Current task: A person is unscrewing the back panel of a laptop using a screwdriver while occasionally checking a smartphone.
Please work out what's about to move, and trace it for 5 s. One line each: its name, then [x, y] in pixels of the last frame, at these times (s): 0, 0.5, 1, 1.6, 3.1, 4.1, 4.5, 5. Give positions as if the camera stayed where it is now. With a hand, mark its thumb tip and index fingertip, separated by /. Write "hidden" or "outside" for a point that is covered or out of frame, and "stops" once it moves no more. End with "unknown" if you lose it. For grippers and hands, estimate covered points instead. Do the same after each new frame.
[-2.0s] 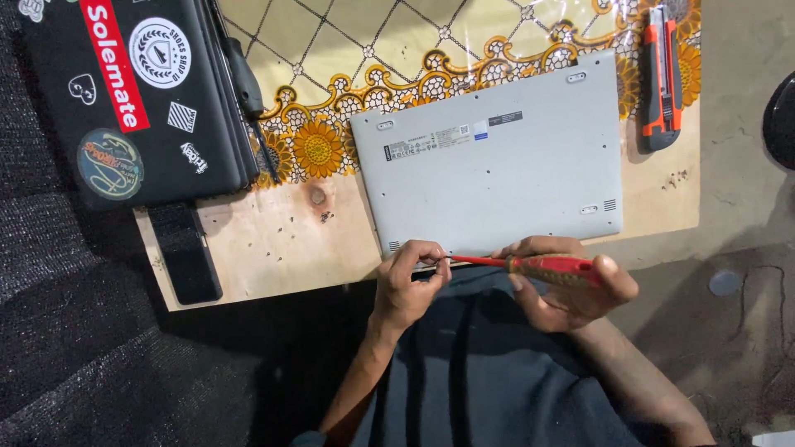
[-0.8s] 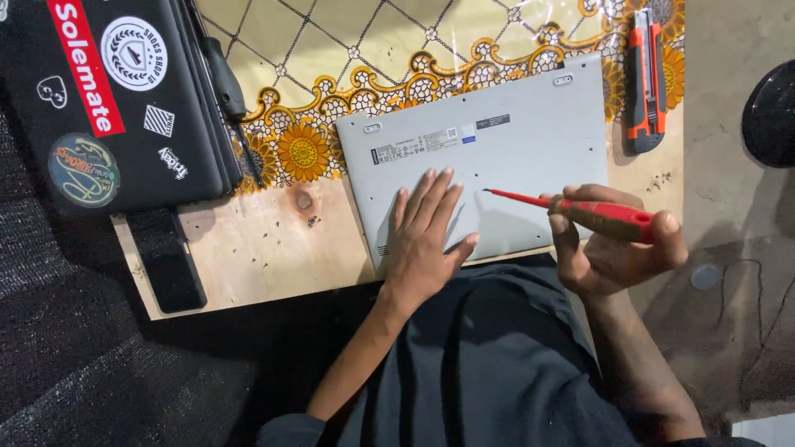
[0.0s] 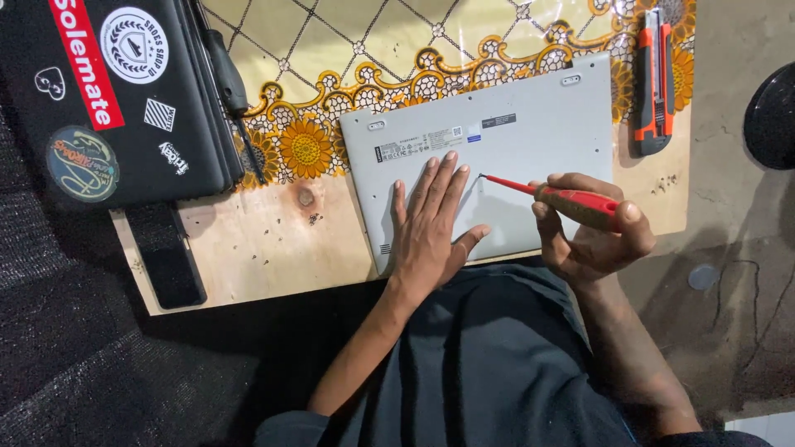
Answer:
red screwdriver with a worn yellowish grip: [569, 202] [553, 205] [544, 200] [539, 196] [536, 174] [543, 205] [539, 214] [536, 220]
right hand: [543, 201]/[616, 213] [522, 204]/[586, 211] [525, 206]/[575, 217] [525, 200]/[567, 212] [525, 190]/[531, 174] [532, 218]/[542, 227] [526, 233]/[552, 230] [541, 248]/[546, 243]

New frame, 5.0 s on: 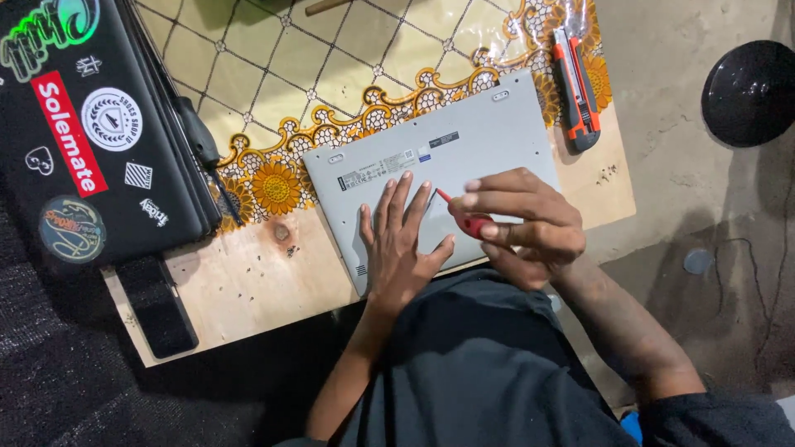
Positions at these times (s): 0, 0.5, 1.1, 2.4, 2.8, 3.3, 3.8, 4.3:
red screwdriver with a worn yellowish grip: [466, 216] [463, 201] [453, 205] [449, 209] [451, 209] [453, 207] [463, 224] [460, 210]
right hand: [475, 241]/[477, 235] [458, 220]/[474, 215] [444, 223]/[461, 219] [441, 222]/[451, 228] [437, 226]/[455, 226] [446, 229]/[455, 225] [445, 245]/[463, 239] [443, 223]/[459, 224]

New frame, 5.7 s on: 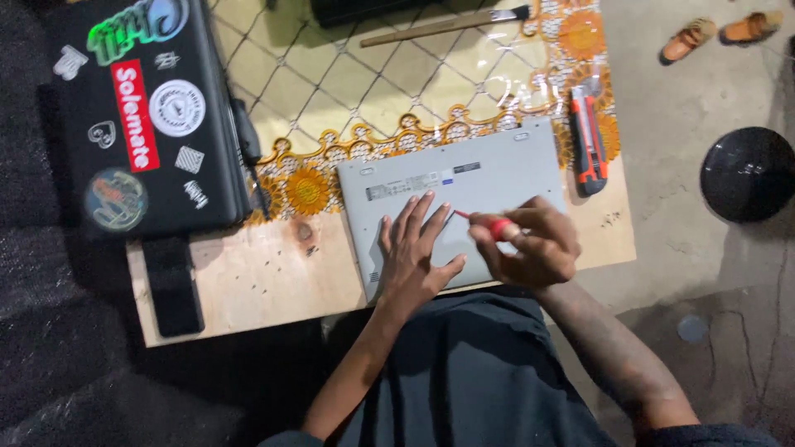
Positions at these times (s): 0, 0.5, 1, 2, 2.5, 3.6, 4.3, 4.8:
red screwdriver with a worn yellowish grip: [491, 225] [483, 241] [495, 229] [481, 239] [491, 236] [478, 238] [484, 236] [496, 235]
left hand: [464, 258]/[449, 207] [402, 246]/[391, 226] [207, 294]/[175, 290] [206, 294]/[161, 291] [208, 302]/[159, 301] [212, 292]/[179, 301] [211, 296]/[175, 305] [206, 290]/[140, 287]
right hand: [474, 234]/[500, 233] [465, 257]/[501, 257] [475, 241]/[514, 238] [469, 254]/[500, 254] [476, 247]/[513, 246] [473, 252]/[503, 248] [472, 249]/[509, 245] [482, 253]/[528, 242]

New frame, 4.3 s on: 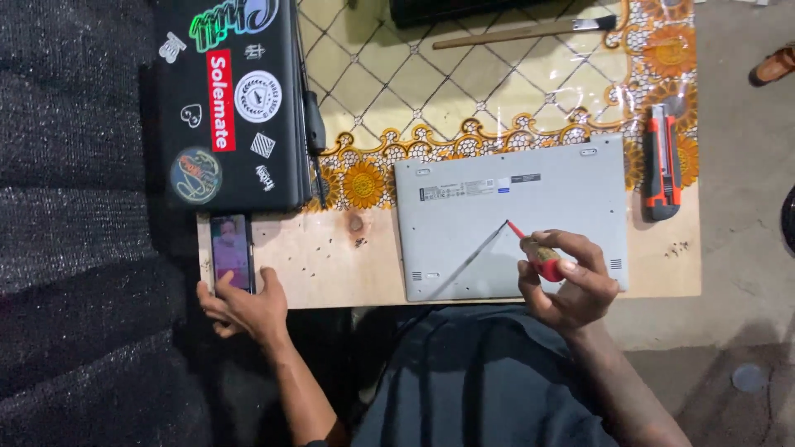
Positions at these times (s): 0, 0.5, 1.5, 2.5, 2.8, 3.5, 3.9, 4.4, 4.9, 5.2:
red screwdriver with a worn yellowish grip: [537, 252] [550, 253] [596, 247] stops
left hand: [263, 273]/[232, 278] [261, 268]/[206, 258] [263, 286]/[222, 270] [261, 286]/[217, 267] [261, 286]/[208, 266] [257, 279]/[246, 272] [253, 289]/[229, 284] [254, 309]/[238, 282] [247, 282]/[211, 271] [249, 267]/[230, 258]
right hand: [522, 264]/[563, 265] [532, 269]/[585, 265] [557, 234]/[591, 220] [551, 237]/[590, 229] [550, 238]/[587, 229] [547, 236]/[583, 228] [546, 233]/[582, 224] [549, 234]/[555, 233] [550, 235]/[577, 225] [552, 235]/[591, 231]

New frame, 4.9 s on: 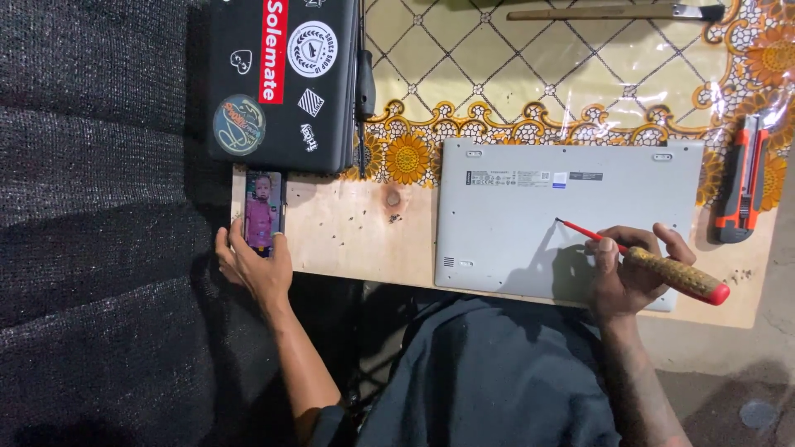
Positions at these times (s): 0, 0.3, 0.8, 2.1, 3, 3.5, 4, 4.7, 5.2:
red screwdriver with a worn yellowish grip: [653, 263] [657, 265] [655, 264] [654, 266] [669, 273] [643, 240] [602, 228] [615, 234] [626, 234]
left hand: [276, 239]/[243, 223] [280, 224]/[263, 213] [289, 217]/[237, 193] [293, 249]/[259, 227] [422, 237]/[424, 228] [524, 258]/[524, 227] [527, 261]/[529, 229] [510, 254]/[512, 236] [508, 252]/[510, 233]
right hand: [607, 239]/[641, 232] [610, 239]/[658, 241] [608, 241]/[650, 237] [608, 241]/[616, 240] [625, 246]/[671, 242] [599, 220]/[639, 216] [572, 220]/[575, 227] [575, 221]/[583, 229] [573, 219]/[582, 221]

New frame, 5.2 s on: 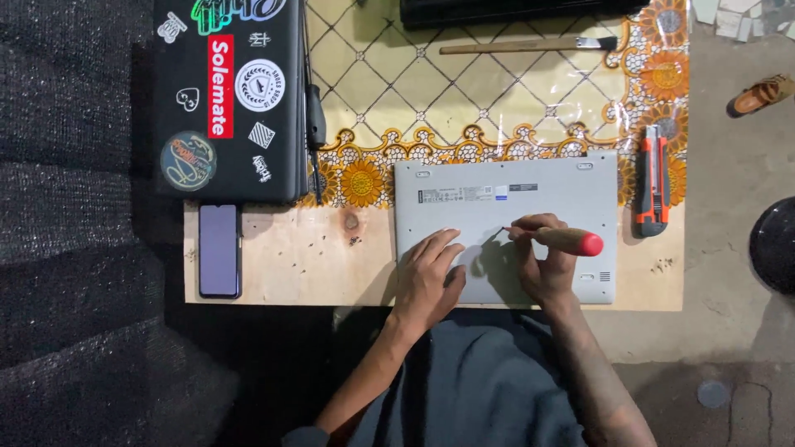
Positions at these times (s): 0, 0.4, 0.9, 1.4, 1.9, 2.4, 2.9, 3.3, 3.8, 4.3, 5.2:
red screwdriver with a worn yellowish grip: [560, 238] [578, 233] [579, 230] stops
left hand: [462, 265]/[462, 247] [460, 265]/[461, 249] [460, 264]/[462, 248] [460, 264]/[461, 248] [431, 261]/[432, 246] [244, 315]/[212, 303] [248, 306]/[228, 294] [249, 306]/[233, 294] [293, 284]/[289, 269] [330, 277]/[331, 266] [329, 274]/[331, 264]

